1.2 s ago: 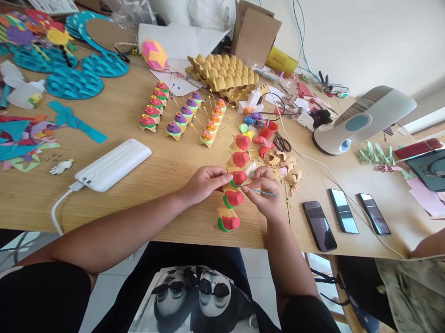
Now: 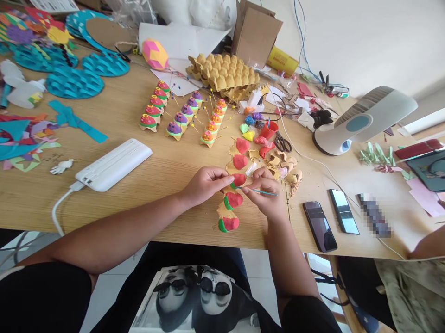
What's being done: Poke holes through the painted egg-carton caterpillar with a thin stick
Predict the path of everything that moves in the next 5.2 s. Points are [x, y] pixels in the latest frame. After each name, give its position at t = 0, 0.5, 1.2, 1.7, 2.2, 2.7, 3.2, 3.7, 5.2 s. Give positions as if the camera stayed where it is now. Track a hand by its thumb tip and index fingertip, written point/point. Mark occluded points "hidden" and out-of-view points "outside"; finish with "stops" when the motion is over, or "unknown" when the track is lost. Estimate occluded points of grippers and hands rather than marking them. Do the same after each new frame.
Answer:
red and green egg-carton caterpillar: [237, 182] [238, 179] [230, 182] [224, 182] stops
thin teal stick: [259, 191] [259, 190] [275, 176] [275, 175] [280, 177] [268, 181] [254, 184] [248, 179] [254, 191]
green clay in plastic wrap: hidden hidden [259, 179] [259, 179] [259, 179] [257, 177] [244, 179] [237, 176] [248, 168]
left hand: [236, 178]/[228, 187] [233, 175]/[231, 183] [231, 182]/[222, 184] [222, 182]/[213, 182] [225, 172]/[220, 170] [224, 166]/[226, 164] [229, 167]/[232, 166] [229, 167]/[229, 171] [229, 170]/[229, 171]
right hand: [242, 187]/[247, 192] [243, 186]/[249, 191] [266, 165]/[264, 170] [266, 165]/[265, 170] [278, 164]/[271, 162] [251, 175]/[257, 166] [239, 177]/[244, 160] [233, 177]/[235, 162] [240, 181]/[241, 183]

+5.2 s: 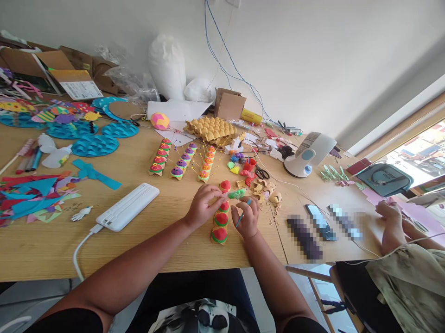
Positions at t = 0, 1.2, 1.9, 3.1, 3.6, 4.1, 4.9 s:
thin teal stick: [244, 212] [237, 215] [236, 219] [243, 195] [238, 208] stops
green clay in plastic wrap: [237, 193] [230, 193] [230, 196] [232, 203] stops
right hand: [233, 206]/[234, 207] [229, 205]/[228, 211] [227, 206]/[228, 214] [224, 207]/[232, 190] [227, 203]/[229, 191] [227, 203]/[229, 196] [227, 204]/[229, 195]

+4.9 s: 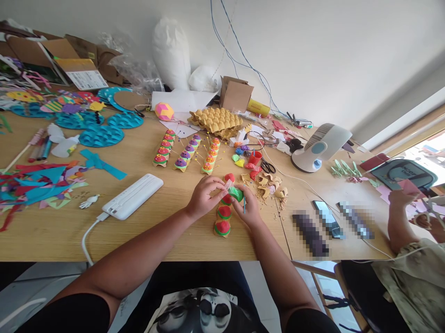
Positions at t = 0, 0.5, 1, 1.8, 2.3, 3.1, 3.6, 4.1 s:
thin teal stick: [244, 203] [243, 204] [247, 208] [252, 198] [254, 199] [251, 199] [250, 201] [248, 201]
left hand: [227, 191]/[226, 191] [226, 192]/[226, 192] [227, 193]/[227, 194] [225, 193]/[230, 192] [229, 196]/[235, 191] [232, 200]/[235, 194] [231, 200]/[235, 192] [231, 200]/[233, 196]
right hand: [230, 198]/[233, 188] [231, 197]/[231, 192] [231, 198]/[234, 201] [238, 194]/[239, 188] [238, 196]/[240, 194] [237, 196]/[238, 190] [235, 199]/[236, 197] [233, 200]/[233, 195]

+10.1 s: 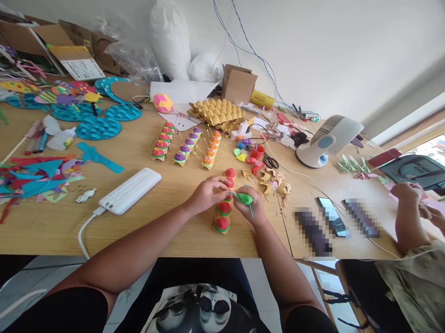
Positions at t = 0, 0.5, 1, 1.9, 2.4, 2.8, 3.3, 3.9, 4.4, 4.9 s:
thin teal stick: [250, 205] [255, 192] [250, 196] [250, 196] [250, 197] [254, 195] stops
green clay in plastic wrap: [244, 198] [249, 187] [240, 189] [240, 190] [241, 192] [243, 190] [242, 190] [241, 190] [240, 188] [238, 186]
small piece of green clay: hidden [224, 168] [223, 177] [224, 175] [227, 177] [226, 176] [227, 174] [229, 177] [226, 174] [224, 174]
left hand: [230, 192]/[229, 194] [230, 190]/[224, 169] [230, 188]/[224, 176] [226, 189]/[224, 173] [228, 191]/[227, 175] [228, 190]/[227, 175] [228, 191]/[227, 173] [228, 194]/[229, 176] [227, 189]/[226, 174] [226, 185]/[225, 174]
right hand: [232, 198]/[235, 196] [246, 186]/[243, 183] [236, 191]/[236, 186] [234, 192]/[238, 190] [234, 192]/[240, 191] [237, 189]/[242, 188] [235, 190]/[238, 187] [234, 190]/[237, 187] [236, 189]/[238, 184] [239, 185]/[238, 183]

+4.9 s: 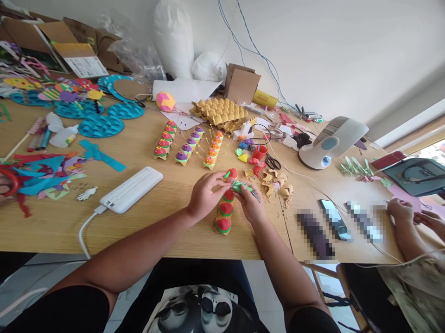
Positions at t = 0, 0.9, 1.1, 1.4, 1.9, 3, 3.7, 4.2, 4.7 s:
thin teal stick: [254, 194] [255, 195] [254, 196] [252, 197] [254, 200] [255, 200] [245, 200] [246, 202] [250, 203]
green clay in plastic wrap: [241, 187] [239, 189] [238, 192] [237, 194] [236, 192] [242, 199] [237, 188] hidden hidden
small piece of green clay: [227, 174] [228, 174] [232, 178] [229, 176] [225, 173] [228, 176] hidden hidden [235, 192]
left hand: [228, 185]/[228, 174] [230, 191]/[229, 174] [233, 194]/[232, 176] [233, 193]/[230, 176] [230, 188]/[225, 171] [232, 191]/[229, 176] [224, 184]/[238, 186] [228, 187]/[239, 183] [234, 193]/[239, 186]
right hand: [242, 186]/[240, 183] [242, 186]/[240, 184] [242, 189]/[238, 186] [239, 190]/[236, 186] [237, 192]/[236, 188] [243, 189]/[241, 194] [233, 191]/[234, 184] [238, 189]/[234, 184] [237, 192]/[232, 196]

